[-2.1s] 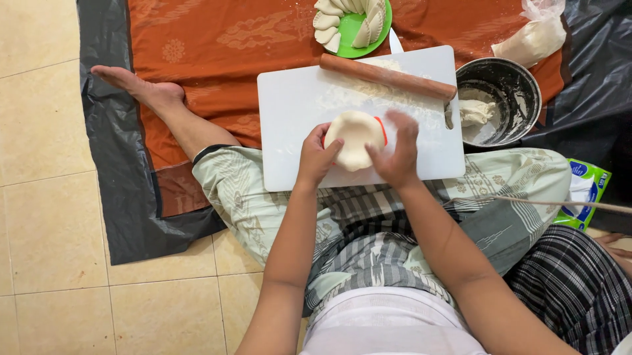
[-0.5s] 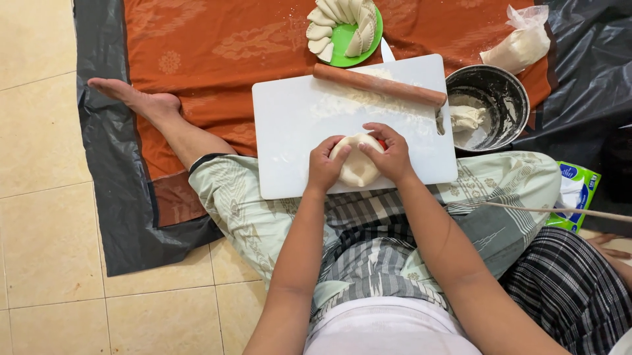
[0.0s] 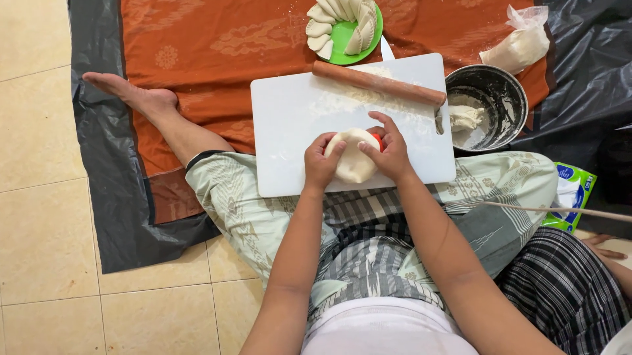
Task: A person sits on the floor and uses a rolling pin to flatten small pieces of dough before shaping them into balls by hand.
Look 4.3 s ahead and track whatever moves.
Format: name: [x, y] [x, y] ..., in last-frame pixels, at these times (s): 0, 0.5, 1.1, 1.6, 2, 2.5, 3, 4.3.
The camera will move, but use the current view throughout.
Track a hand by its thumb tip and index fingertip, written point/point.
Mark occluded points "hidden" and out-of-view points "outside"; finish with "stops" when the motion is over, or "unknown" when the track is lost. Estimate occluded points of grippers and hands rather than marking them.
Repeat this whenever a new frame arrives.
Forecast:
red plastic dumpling mold: [363, 148] [360, 143] [354, 142] [353, 136] [353, 137] [356, 137] [351, 153] [372, 157]
dough wrapper dumpling: [354, 155] [356, 150] [354, 144] [353, 138] [353, 138] [356, 138] [350, 135] [374, 147]
left hand: [346, 143]/[342, 138] [352, 144]/[344, 137] [350, 145]/[327, 124] [352, 153]/[327, 121] [346, 150]/[326, 121] [341, 144]/[325, 121] [365, 169]/[350, 134] [382, 161]/[371, 151]
right hand: [360, 146]/[370, 115] [359, 142]/[370, 114] [366, 143]/[374, 111] [364, 149]/[375, 110] [365, 148]/[375, 109] [371, 141]/[380, 108] [378, 138]/[370, 113] [383, 152]/[369, 132]

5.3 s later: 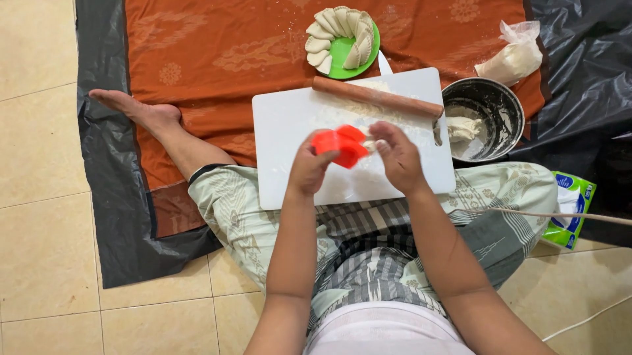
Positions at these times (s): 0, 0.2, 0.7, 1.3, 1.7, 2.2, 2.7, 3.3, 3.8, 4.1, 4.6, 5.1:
red plastic dumpling mold: [341, 145] [351, 141] [356, 128] [362, 129] [361, 119] [344, 120] [341, 115] [342, 110] [344, 111] [343, 113] [346, 111] [335, 130]
dough wrapper dumpling: hidden hidden [358, 131] [349, 137] [344, 131] [333, 45] [348, 56] [358, 42] [359, 47] [359, 50] [356, 54] [356, 54]
small piece of dough trimming: [371, 144] [385, 122] stops
left hand: [341, 153]/[330, 131] [345, 142]/[331, 125] [332, 138]/[316, 126] [357, 130]/[350, 123] [360, 131]/[351, 118] [341, 31]/[333, 27] [349, 54]/[351, 51] [358, 28]/[359, 30] [353, 49]/[350, 47] [353, 47]/[350, 47] [353, 18]/[345, 15] [323, 128]/[321, 118]
right hand: [378, 141]/[373, 128] [368, 148]/[370, 143] [374, 144]/[379, 146] [364, 142]/[370, 142] [364, 139]/[369, 140] [353, 148]/[358, 148] [354, 150]/[356, 146] [354, 147]/[356, 143] [353, 143]/[355, 144] [351, 146]/[354, 146] [361, 142]/[362, 141] [364, 141]/[361, 135]

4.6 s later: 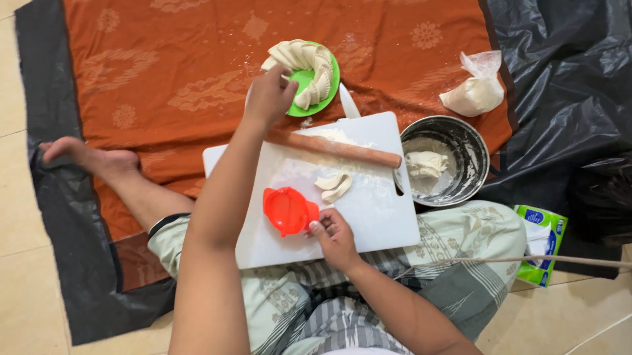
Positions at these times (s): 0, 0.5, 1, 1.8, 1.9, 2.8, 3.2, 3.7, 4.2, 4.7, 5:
red plastic dumpling mold: [288, 210] [279, 229] [246, 205] stops
left hand: [296, 85]/[288, 78] [273, 207]/[271, 195] [251, 203]/[233, 193] [350, 225]/[337, 198] [349, 219]/[337, 197] [346, 214]/[332, 195] stops
right hand: [313, 224]/[314, 221] [314, 228]/[311, 220] [481, 151]/[488, 149] [439, 183]/[447, 162] [431, 179]/[440, 158] [430, 169]/[462, 150] [443, 178]/[444, 172] [435, 173]/[448, 171] [444, 180]/[441, 169] [441, 177]/[445, 173] [446, 168]/[454, 168]

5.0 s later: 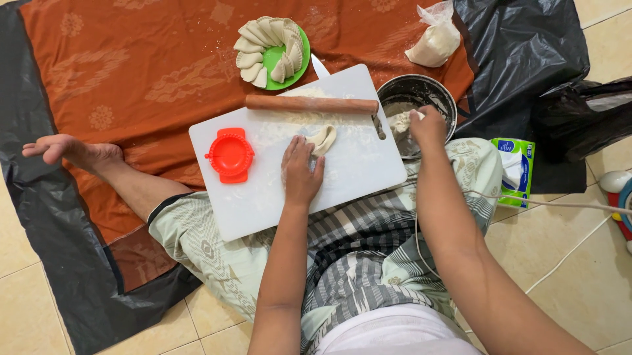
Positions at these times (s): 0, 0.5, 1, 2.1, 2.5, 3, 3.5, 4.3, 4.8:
small piece of dough trimming: [323, 139] [323, 139] [323, 139] [323, 139] [323, 139] [319, 140] [313, 160] [287, 157] [297, 168]
small lump of dough: [417, 115] [417, 112] [420, 112] [416, 116] [421, 109] [430, 99] [327, 141] [314, 148] [319, 150]
left hand: [323, 157]/[313, 145] [324, 158]/[314, 146] [324, 158]/[314, 146] [325, 153]/[316, 145] [324, 152]/[315, 145] [321, 149]/[318, 143] [323, 159]/[312, 149] [305, 154]/[293, 139] [301, 172]/[297, 150]
right hand: [410, 114]/[418, 114] [414, 115]/[420, 110] [417, 112]/[425, 102] [409, 120]/[425, 107] [418, 111]/[426, 101] [419, 99]/[437, 89] [332, 149]/[324, 132] [311, 158]/[311, 140] [308, 176]/[314, 143]

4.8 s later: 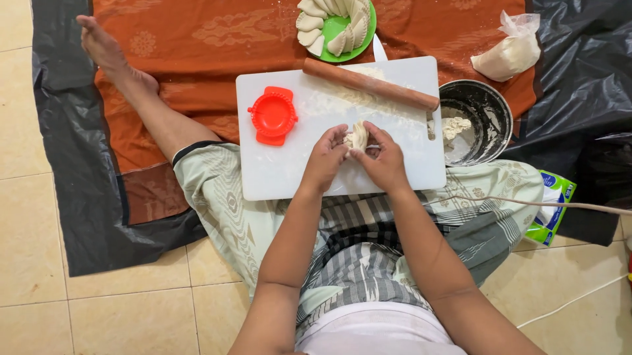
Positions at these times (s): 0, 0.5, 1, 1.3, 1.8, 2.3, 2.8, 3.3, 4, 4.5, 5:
small piece of dough trimming: [357, 138] [345, 141] [350, 142] [354, 148] [342, 143] [344, 145] [328, 158] [341, 151] hidden hidden [306, 149]
small lump of dough: [369, 130] [372, 133] [377, 132] [380, 131] [381, 134] [474, 108] hidden hidden hidden hidden hidden
left hand: [346, 148]/[346, 126] [343, 145]/[328, 122] [358, 152]/[345, 132] [347, 145]/[343, 135] [348, 157]/[342, 130] [334, 138]/[343, 133] [319, 130]/[333, 156] [326, 129]/[330, 117] [316, 141]/[323, 131] [297, 135]/[311, 140] [299, 130]/[304, 127]
right hand: [351, 154]/[365, 123] [374, 141]/[382, 121] [361, 148]/[369, 131] [377, 138]/[388, 128] [384, 137]/[394, 122] [477, 106]/[492, 100] [410, 111]/[416, 102] [352, 128]/[338, 135] [365, 117]/[349, 122] [412, 85]/[409, 76] [437, 113]/[440, 104]

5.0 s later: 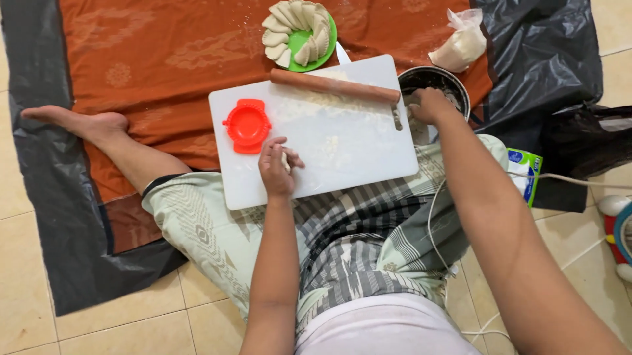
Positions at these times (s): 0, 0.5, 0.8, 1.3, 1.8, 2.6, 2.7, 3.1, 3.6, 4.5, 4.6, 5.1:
small piece of dough trimming: [285, 160] [286, 159] [287, 159] [290, 159] [296, 149] [295, 141] [298, 146] hidden hidden hidden hidden [345, 140]
left hand: [277, 143]/[282, 139] [277, 145]/[279, 138] [277, 143]/[279, 137] [281, 144]/[283, 137] [282, 128]/[291, 114] [271, 117]/[297, 126] [269, 121]/[292, 117] [291, 126]/[298, 117] [316, 134]/[310, 116] [301, 139]/[314, 118] [303, 145]/[318, 118] [310, 141]/[316, 124]
right hand: [412, 107]/[414, 98] [414, 105]/[417, 104] [419, 81]/[422, 84] [422, 110]/[423, 112] [332, 110]/[335, 92] [295, 132]/[280, 111] [299, 139]/[279, 126] [307, 139]/[315, 143] [329, 130]/[321, 111] [323, 130]/[323, 133] [323, 128]/[327, 129] [359, 112]/[348, 107]

